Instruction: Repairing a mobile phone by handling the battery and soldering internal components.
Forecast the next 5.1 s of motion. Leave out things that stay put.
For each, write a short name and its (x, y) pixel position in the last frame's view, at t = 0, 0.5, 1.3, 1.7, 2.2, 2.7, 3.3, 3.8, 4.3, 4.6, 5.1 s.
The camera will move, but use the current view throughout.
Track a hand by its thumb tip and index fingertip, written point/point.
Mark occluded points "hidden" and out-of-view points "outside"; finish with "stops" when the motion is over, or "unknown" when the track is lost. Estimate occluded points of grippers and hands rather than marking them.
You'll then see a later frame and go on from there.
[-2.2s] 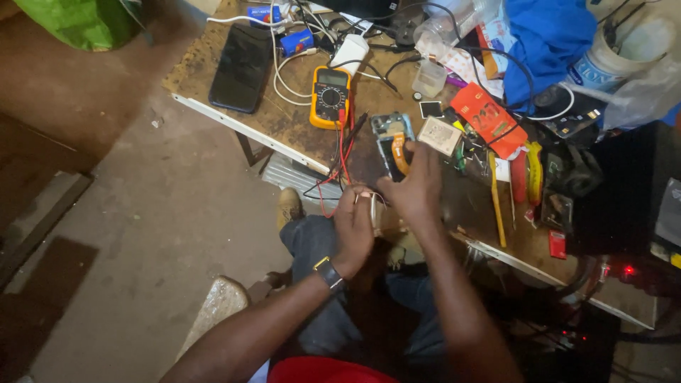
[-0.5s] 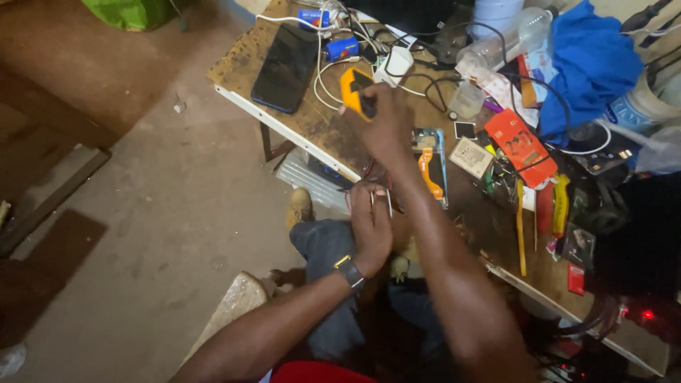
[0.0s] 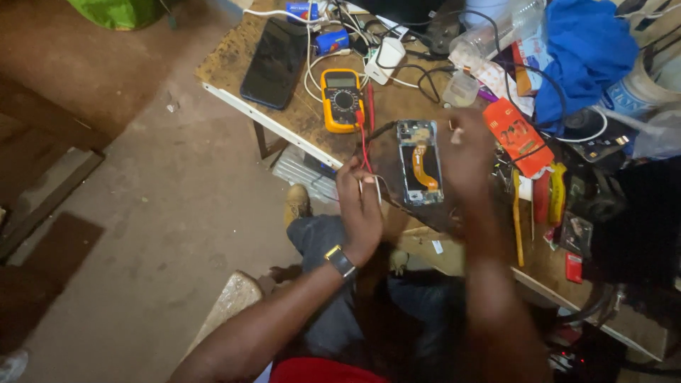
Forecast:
beige phone battery: (466, 143) (465, 139) (454, 151) stops
red screen protector packet: (518, 138) (518, 138) (518, 138) (519, 137) (523, 125) (588, 129) (549, 133) (546, 137) stops
right hand: (441, 122)/(451, 108) (469, 159)/(475, 146) (502, 162)/(496, 159) (539, 156)/(548, 156) (520, 156)/(523, 154) (601, 144)/(616, 147) (564, 164)/(585, 153) (531, 185)/(545, 184) (534, 186)/(550, 185) (535, 198)/(554, 190) (533, 200)/(546, 184)

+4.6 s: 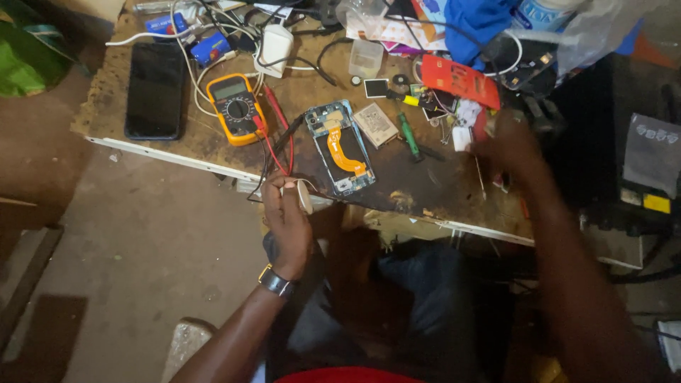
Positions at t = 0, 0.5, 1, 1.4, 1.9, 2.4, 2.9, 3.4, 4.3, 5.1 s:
red screen protector packet: (461, 81) (461, 81) (470, 34) (461, 54) stops
black smartphone: (155, 91) (155, 91) (155, 91) (155, 91) (155, 91) (155, 91) (155, 91) (155, 91) (155, 91) (123, 64)
solder spool with orange label: (304, 197) (304, 197) (304, 196) (303, 197) (304, 197) (304, 197) (306, 196) (304, 199) (361, 250) (395, 283)
left hand: (286, 185)/(294, 187) (288, 186)/(293, 187) (287, 185)/(294, 184) (287, 186)/(294, 186) (288, 186)/(294, 187) (289, 187)/(294, 188) (288, 185)/(297, 187) (290, 187)/(299, 191) (301, 201)/(286, 180) (108, 103)/(112, 112)
right hand: (477, 144)/(494, 130) (472, 148)/(482, 127) (464, 90)/(466, 61) (446, 97)/(447, 83) (467, 95)/(466, 86) (480, 96)/(484, 91) (478, 74)/(495, 34) (444, 151)/(442, 155) (379, 244)/(372, 229) (411, 275)/(403, 261)

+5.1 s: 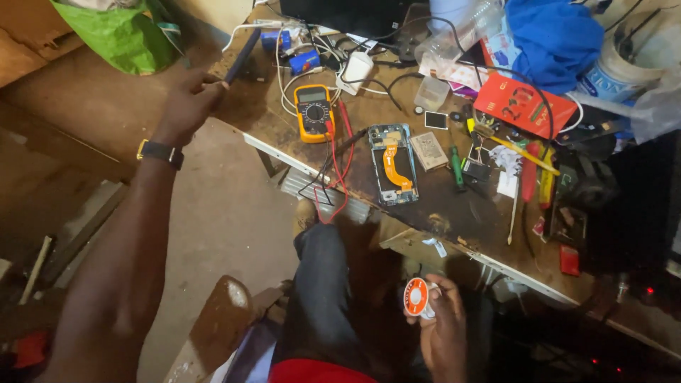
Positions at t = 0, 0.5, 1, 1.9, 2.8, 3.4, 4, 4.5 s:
black smartphone: (242, 59) (258, 85) (253, 88) stops
solder spool with orange label: (417, 297) (417, 301) (415, 303) (411, 300) (400, 283) (400, 286) (432, 276) hidden
short piece of solder wire: hidden hidden hidden hidden (420, 278) (489, 308) (464, 288) (464, 280)
left hand: (223, 85)/(223, 93) (261, 125)/(244, 106) (300, 204)/(289, 181) (413, 295)/(419, 294) (406, 274)/(412, 274) (397, 288)/(410, 279) (434, 287)/(433, 266) (446, 269)/(438, 263)
right hand: (435, 292)/(429, 280) (435, 297)/(429, 284) (432, 297)/(428, 285) (424, 300)/(424, 283) (436, 294)/(433, 284) (485, 322)/(485, 319) (463, 305)/(468, 300) (467, 294)/(467, 295)

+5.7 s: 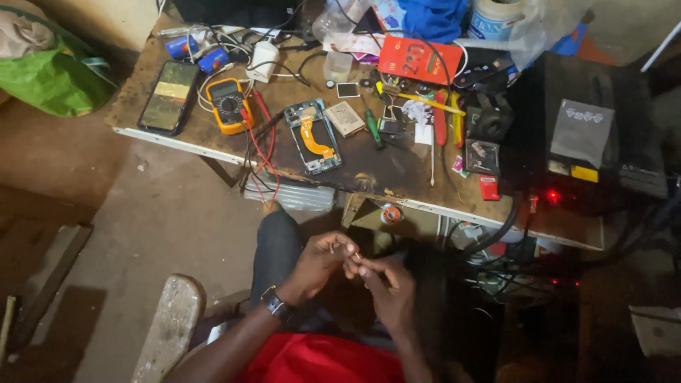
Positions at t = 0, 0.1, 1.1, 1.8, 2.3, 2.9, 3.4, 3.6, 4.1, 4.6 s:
black cable: (436, 51) (436, 51) (436, 51) (436, 51) (407, 34) (383, 7) (395, 53) (417, 63) (389, 96) (386, 33)
short piece of solder wire: (347, 251) (346, 251) (284, 176) (278, 171) (287, 174) (282, 174) (291, 182) stops
left hand: (353, 249)/(356, 250) (354, 248)/(356, 252) (266, 163)/(273, 165) (286, 166)/(291, 169) (284, 165)/(288, 165) (292, 170)/(294, 174) (302, 176)/(305, 179) stops
right hand: (364, 270)/(362, 265) (365, 271)/(361, 266) (297, 152)/(302, 124) (294, 99)/(286, 69) (362, 58)/(361, 41) (381, 8)/(369, 6) (383, 71)/(386, 55) (410, 87)/(409, 68) (362, 130)/(361, 125) (367, 65)/(367, 73)

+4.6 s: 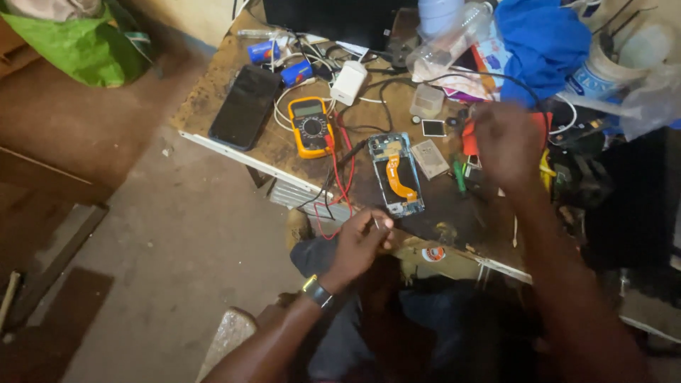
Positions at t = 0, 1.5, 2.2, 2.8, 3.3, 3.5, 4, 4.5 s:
black cable: (511, 82) (545, 56) (573, 35) (549, 174) (534, 158) (534, 158) (514, 157) (536, 163)
short piece of solder wire: (377, 223) (376, 223) (377, 223) (419, 260) (422, 240) (423, 233) (457, 227) hidden
left hand: (391, 220)/(392, 222) (389, 220)/(388, 226) (390, 221)/(389, 227) (435, 252)/(431, 256) (453, 250)/(452, 251) (446, 234)/(443, 236) (468, 216)/(465, 218) (478, 246)/(475, 245)
right hand: (482, 113)/(476, 120) (598, 98)/(611, 94) (621, 101)/(632, 99) (535, 181)/(547, 177) (480, 236)/(484, 225) (480, 217)/(477, 214) (489, 174)/(492, 165) (506, 183)/(506, 172)

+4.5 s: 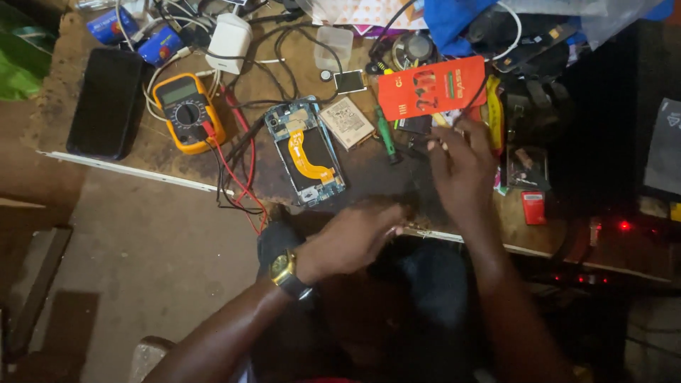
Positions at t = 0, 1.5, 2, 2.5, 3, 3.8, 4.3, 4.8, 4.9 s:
black cable: (464, 112) (422, 87) stops
left hand: (402, 229)/(400, 227) (410, 204)/(414, 199) (407, 200)/(411, 201) (412, 211)/(421, 204) (424, 214)/(425, 207) (410, 211)/(411, 204) (410, 213)/(412, 214) (421, 217)/(419, 214) (421, 215)/(419, 212)
right hand: (436, 141)/(434, 128) (433, 224)/(431, 215) (433, 219)/(429, 217) (434, 220)/(431, 212) (425, 218)/(427, 214) (517, 220)/(513, 211) outside unknown

